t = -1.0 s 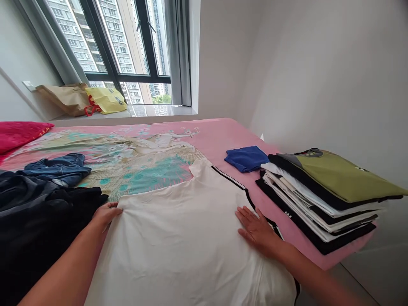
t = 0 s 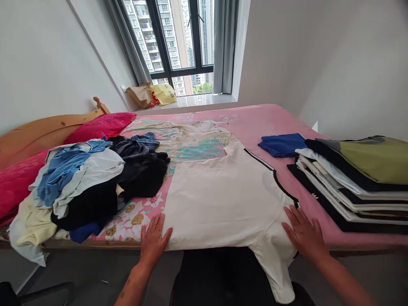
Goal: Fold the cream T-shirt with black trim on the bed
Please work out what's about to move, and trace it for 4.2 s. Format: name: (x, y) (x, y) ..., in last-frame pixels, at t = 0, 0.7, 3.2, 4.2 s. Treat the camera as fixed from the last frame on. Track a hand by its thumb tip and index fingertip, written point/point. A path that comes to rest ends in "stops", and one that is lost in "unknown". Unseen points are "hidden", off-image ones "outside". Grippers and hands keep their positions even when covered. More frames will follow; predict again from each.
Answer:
cream T-shirt with black trim: (223, 204) (224, 204) (225, 188) (221, 193)
left hand: (168, 228)/(164, 215) (168, 244)/(166, 245) (173, 203)/(168, 210) (165, 216)/(160, 214)
right hand: (283, 222)/(284, 207) (296, 267)/(284, 260) (287, 207)/(292, 209) (311, 213)/(311, 216)

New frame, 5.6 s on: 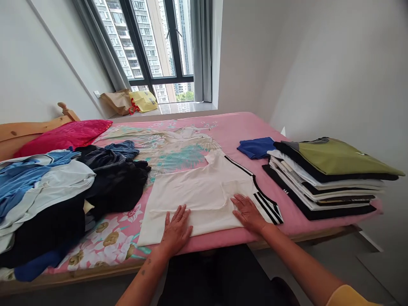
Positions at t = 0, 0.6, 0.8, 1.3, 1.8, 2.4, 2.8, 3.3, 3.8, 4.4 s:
left hand: (191, 225)/(192, 209) (234, 215)/(231, 201) (232, 211)/(224, 195) (234, 204)/(233, 193) (243, 212)/(246, 200) (226, 191)/(228, 196) (228, 185)/(225, 188) (230, 185)/(227, 180) (238, 215)/(245, 207) (244, 206)/(238, 190)
right hand: (234, 211)/(231, 199) (240, 200)/(237, 192) (242, 198)/(242, 188) (251, 186)/(247, 180) (250, 183)/(251, 184) (244, 218)/(240, 217) (242, 216)/(238, 216) (241, 233)/(235, 214) (270, 227)/(269, 214) (247, 216)/(251, 201)

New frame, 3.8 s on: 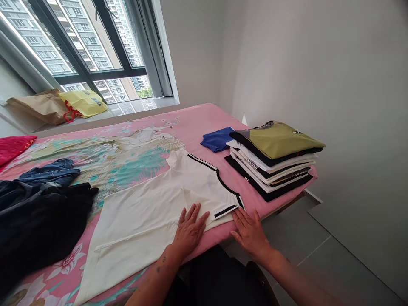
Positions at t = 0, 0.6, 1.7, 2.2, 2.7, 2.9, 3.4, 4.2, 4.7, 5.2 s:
cream T-shirt with black trim: (163, 221) (163, 220) (173, 215) (164, 218) (164, 213) (165, 210) (162, 217) (161, 228) (168, 224) (176, 221)
left hand: (202, 224)/(209, 213) (208, 212)/(202, 195) (151, 220)/(151, 207) (123, 198)/(122, 191) (116, 202)/(121, 192) (116, 202)/(120, 192) (103, 207)/(108, 206) (96, 243)/(106, 239) (108, 243)/(115, 235) (116, 243)/(117, 231)
right hand: (233, 228)/(231, 213) (211, 223)/(215, 204) (196, 212)/(193, 202) (184, 178)/(182, 174) (180, 161)/(186, 157) (180, 157)/(182, 156) (183, 157)/(184, 155) (206, 206)/(205, 207) (213, 211)/(208, 210) (216, 211)/(212, 208)

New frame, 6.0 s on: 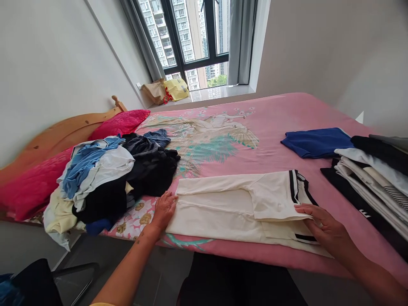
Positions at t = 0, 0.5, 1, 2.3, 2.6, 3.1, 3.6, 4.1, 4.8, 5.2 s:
left hand: (174, 202)/(178, 197) (222, 216)/(220, 198) (242, 192)/(252, 184) (261, 216)/(265, 205) (295, 210)/(296, 200) (285, 216)/(297, 207) (300, 208)/(304, 200) (269, 186)/(261, 181) (274, 206)/(249, 184) (267, 210)/(253, 184)
right hand: (305, 219)/(298, 211) (304, 216)/(297, 210) (305, 204)/(298, 198) (310, 214)/(299, 208) (308, 207)/(296, 198) (302, 184)/(292, 183) (303, 181)/(293, 177) (291, 170)/(287, 170) (291, 169)/(286, 170) (282, 169)/(287, 173)

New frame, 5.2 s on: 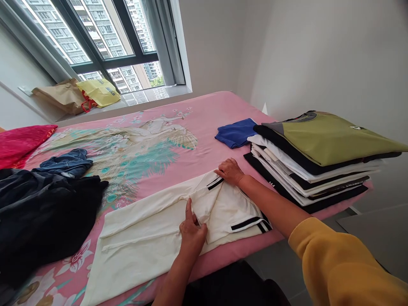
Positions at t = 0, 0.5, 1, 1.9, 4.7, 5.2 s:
left hand: (205, 222)/(188, 198) (204, 225)/(195, 205) (205, 227)/(200, 210) (205, 233)/(205, 230) (224, 197)/(222, 182) (226, 219)/(216, 194)
right hand: (215, 171)/(220, 173) (210, 174)/(216, 178) (206, 175)/(213, 179) (207, 174)/(213, 180) unknown

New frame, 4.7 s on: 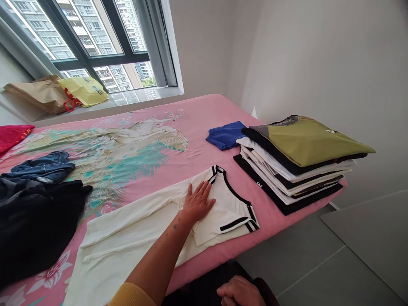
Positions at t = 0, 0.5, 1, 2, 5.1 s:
cream T-shirt with black trim: (163, 236) (161, 238) (165, 238) (171, 242) (170, 236)
left hand: (213, 199)/(212, 184) (215, 221)/(205, 196) (140, 279)/(130, 256) outside (67, 264)/(98, 233)

